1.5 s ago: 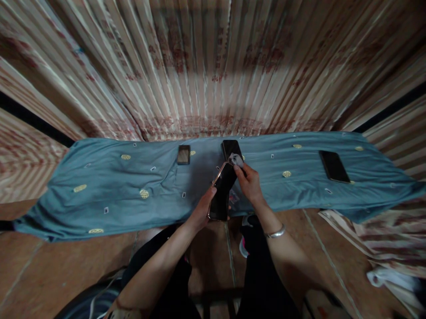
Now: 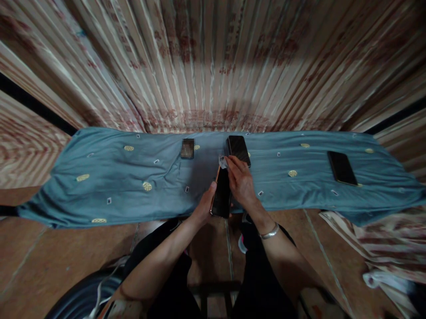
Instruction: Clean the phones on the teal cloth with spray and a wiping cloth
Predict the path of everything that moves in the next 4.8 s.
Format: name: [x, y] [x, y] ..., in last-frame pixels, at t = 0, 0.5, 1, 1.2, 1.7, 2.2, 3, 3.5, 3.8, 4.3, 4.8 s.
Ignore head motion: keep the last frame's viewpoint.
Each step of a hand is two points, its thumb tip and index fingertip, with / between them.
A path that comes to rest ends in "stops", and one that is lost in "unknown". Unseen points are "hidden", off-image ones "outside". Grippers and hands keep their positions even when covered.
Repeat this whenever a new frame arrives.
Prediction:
black smartphone with copper edges: [222, 191] [211, 186] [214, 187] [218, 189] [220, 188] [217, 185] [211, 171] [208, 169] [206, 170] [200, 170] [199, 168]
small grey-white wiping cloth: [223, 162] [208, 173] [208, 170] [213, 167] [223, 161] [221, 162] [207, 177] [201, 186] [199, 191] [201, 186] [206, 186]
left hand: [216, 180]/[230, 189] [203, 171]/[216, 171] [212, 177]/[221, 178] [218, 180]/[226, 183] [218, 179]/[229, 188] [212, 175]/[226, 178] [202, 168]/[213, 165] [195, 165]/[214, 167] [195, 171]/[210, 166] [189, 167]/[210, 165] [191, 165]/[206, 165]
right hand: [231, 171]/[222, 158] [216, 183]/[205, 169] [218, 180]/[207, 168] [220, 175]/[212, 162] [229, 171]/[221, 158] [225, 173]/[218, 161] [210, 187]/[201, 175] [205, 196]/[195, 186] [204, 197]/[194, 191] [209, 193]/[199, 186] [213, 189]/[201, 184]

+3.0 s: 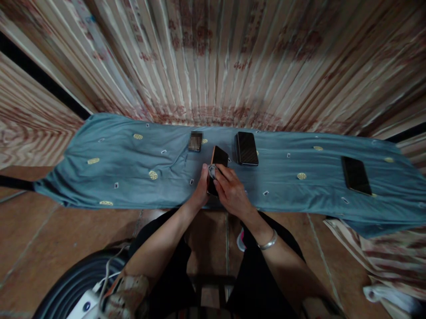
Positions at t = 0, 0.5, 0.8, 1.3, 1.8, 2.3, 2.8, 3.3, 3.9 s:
black smartphone with copper edges: [217, 165] [214, 163] [212, 164] [206, 163] [205, 162] [212, 165] [217, 172] [222, 177] [227, 181]
small grey-white wiping cloth: [212, 170] [206, 179] [204, 183] [206, 179] [211, 179] [216, 175] [222, 169] [229, 165] [234, 161]
left hand: [209, 161]/[220, 159] [201, 158]/[220, 161] [201, 163]/[216, 160] [195, 160]/[217, 159] [197, 157]/[212, 158] [205, 160]/[215, 163] [212, 164]/[222, 164] [217, 167]/[227, 165] [224, 172]/[232, 174]
right hand: [215, 181]/[207, 168] [210, 190]/[200, 178] [208, 190]/[199, 183] [214, 186]/[204, 179] [218, 183]/[206, 177] [221, 179]/[211, 173] [227, 174]/[218, 167] [233, 168]/[225, 163] [239, 164]/[231, 159]

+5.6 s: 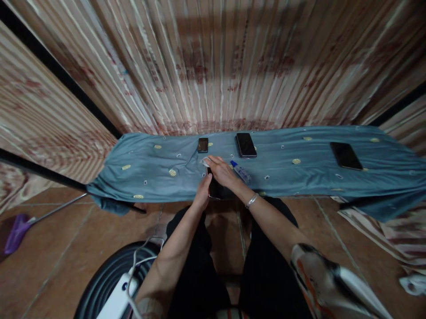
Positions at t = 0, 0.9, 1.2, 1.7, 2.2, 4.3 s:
black smartphone with copper edges: [214, 186] [204, 182] [203, 180] [210, 174] [210, 168] hidden
small grey-white wiping cloth: [206, 162] [208, 164] [207, 168] [216, 173] [218, 177] [208, 172]
left hand: [211, 174]/[215, 172] [198, 177]/[207, 173] [194, 175]/[207, 170] [201, 169]/[214, 168] [200, 166]/[212, 162] unknown
right hand: [211, 167]/[201, 161] [212, 168]/[204, 163] [211, 173]/[203, 168] [221, 179]/[213, 171] [223, 182]/[216, 176] [215, 180]/[205, 170]

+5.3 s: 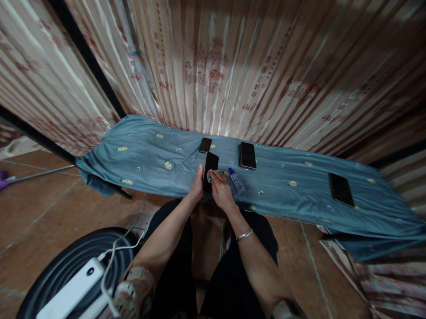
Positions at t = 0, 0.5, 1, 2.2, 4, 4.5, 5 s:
small grey-white wiping cloth: [210, 175] [209, 175] [217, 176] [214, 163] [221, 164] [217, 166] [214, 170]
right hand: [213, 182]/[207, 172] [214, 181]/[206, 171] [221, 180]/[214, 171] [214, 177]/[207, 164] [223, 169]/[222, 159] [220, 172]/[218, 161] [218, 175]/[214, 164]

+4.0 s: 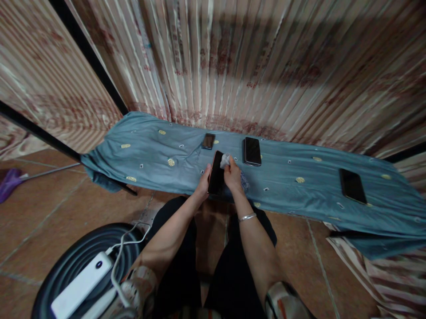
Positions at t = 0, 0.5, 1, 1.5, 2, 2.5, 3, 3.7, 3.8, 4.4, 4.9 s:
black smartphone with copper edges: hidden [213, 171] [212, 169] [212, 169] [211, 166] [210, 166] [209, 167] [209, 166] [209, 166] [211, 166] [212, 162]
small grey-white wiping cloth: [225, 160] [221, 162] [218, 166] [217, 170] [216, 178] [216, 183] [215, 183] [211, 181] [211, 181] [211, 180] [213, 171]
right hand: [226, 165]/[226, 155] [224, 168]/[222, 157] [222, 171]/[218, 160] [222, 175]/[218, 165] [220, 182]/[216, 172] [222, 191]/[214, 176] [218, 189]/[213, 180] [214, 185]/[208, 181] [213, 185]/[207, 181] [212, 183]/[207, 178] [212, 175]/[208, 170]

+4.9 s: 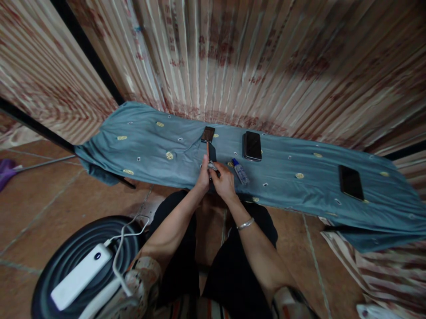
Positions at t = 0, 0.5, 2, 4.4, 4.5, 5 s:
black smartphone with copper edges: [211, 156] [213, 151] [218, 171] hidden [218, 177] [216, 174]
small grey-white wiping cloth: [212, 166] [213, 157] [219, 157] [225, 156] [226, 156] [229, 156]
left hand: [205, 153]/[214, 164] [209, 158]/[216, 156] [214, 160]/[220, 159] unknown
right hand: [211, 170]/[207, 164] [212, 161]/[209, 155] [217, 162]/[218, 155] [230, 164]/[222, 152] [230, 163]/[224, 153] [232, 162]/[227, 154]

